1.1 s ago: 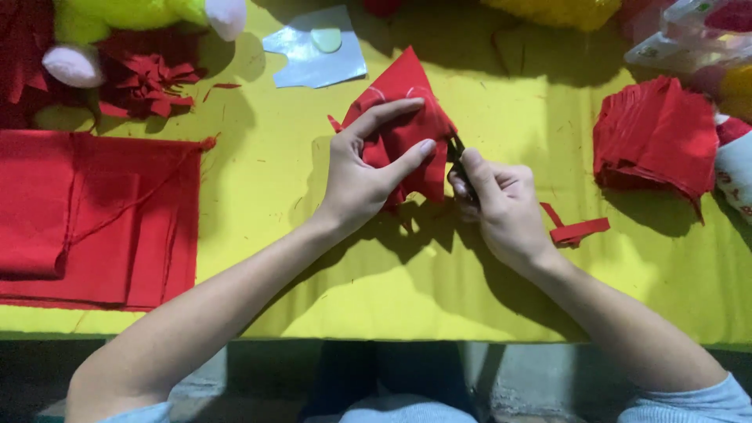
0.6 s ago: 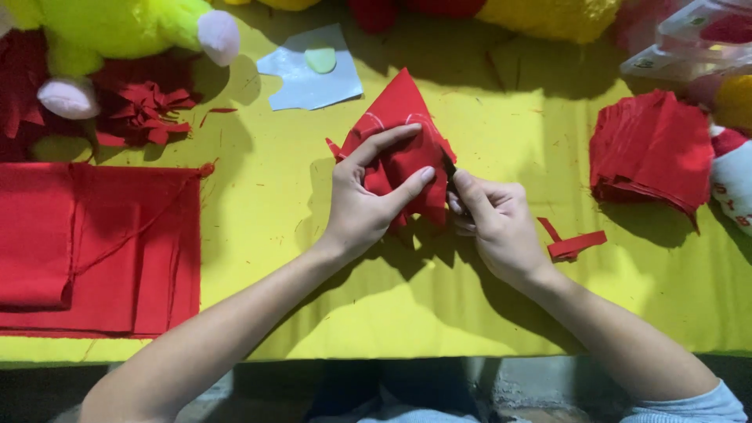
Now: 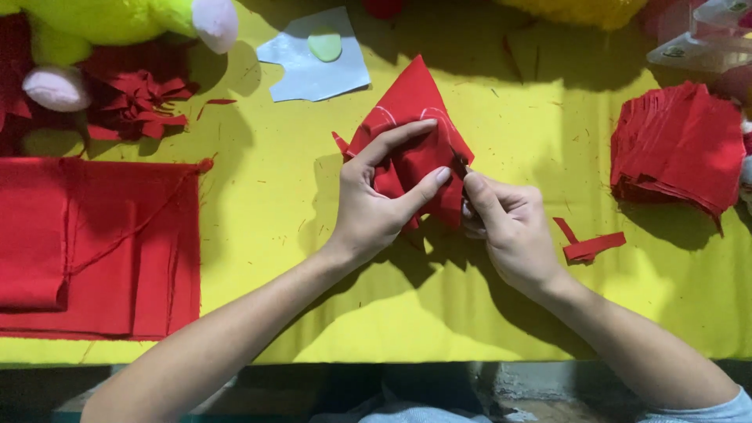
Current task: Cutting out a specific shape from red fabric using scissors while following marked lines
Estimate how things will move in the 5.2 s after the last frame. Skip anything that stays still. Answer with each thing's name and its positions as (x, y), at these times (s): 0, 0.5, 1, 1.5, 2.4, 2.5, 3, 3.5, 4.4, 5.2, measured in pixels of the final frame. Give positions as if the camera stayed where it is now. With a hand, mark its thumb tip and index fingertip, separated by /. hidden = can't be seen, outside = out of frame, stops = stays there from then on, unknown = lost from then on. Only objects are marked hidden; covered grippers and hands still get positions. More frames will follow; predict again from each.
red fabric with white markings: (411, 146) (411, 147) (412, 148) (429, 153) (432, 150) (431, 149) (432, 152) (430, 145) (430, 146) (435, 148)
black scissors: (466, 179) (465, 183) (466, 182) (475, 180) (478, 189) (477, 189) (475, 184) (477, 183) (474, 179) (475, 174)
left hand: (448, 173)/(432, 120) (454, 174)/(432, 118) (452, 173)/(432, 119) (466, 162)/(451, 114) (459, 167)/(445, 115) (459, 167)/(445, 114) (460, 165)/(448, 116) (461, 163)/(441, 109) (460, 164)/(445, 111) (467, 170)/(450, 116)
right hand: (469, 177)/(466, 223) (459, 172)/(440, 210) (462, 173)/(438, 202) (482, 176)/(478, 223) (485, 180)/(484, 228) (485, 179)/(481, 226) (480, 183)/(470, 224) (483, 180)/(471, 221) (477, 181)/(454, 206) (478, 179)/(447, 191)

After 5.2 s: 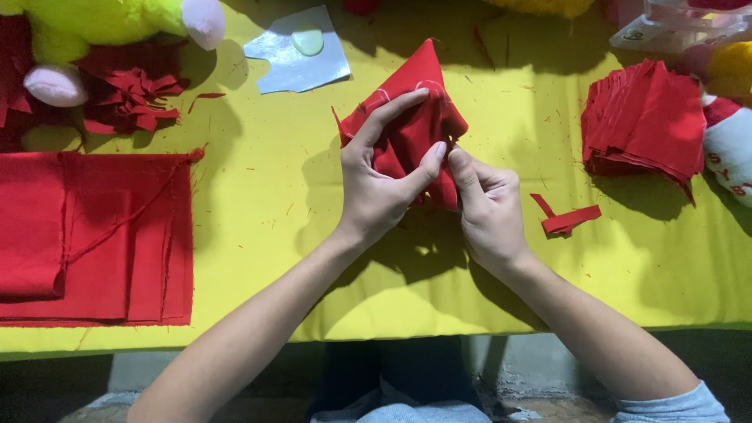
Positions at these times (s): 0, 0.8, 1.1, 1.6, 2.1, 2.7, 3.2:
red fabric with white markings: (410, 125) (413, 128) (416, 130) (417, 134) (420, 133) stops
black scissors: (451, 150) (452, 147) (454, 144) (453, 143) (458, 140) stops
left hand: (442, 144)/(422, 93) (445, 148)/(416, 88) (447, 151)/(420, 91) (449, 154)/(424, 92) (455, 153)/(427, 94) (465, 167)/(435, 97) (459, 163)/(429, 90)
right hand: (453, 154)/(426, 170) (457, 153)/(435, 177) (458, 152)/(442, 180) (460, 150)/(457, 192) (463, 147)/(452, 189) (474, 144)/(465, 189) (468, 146)/(481, 195)

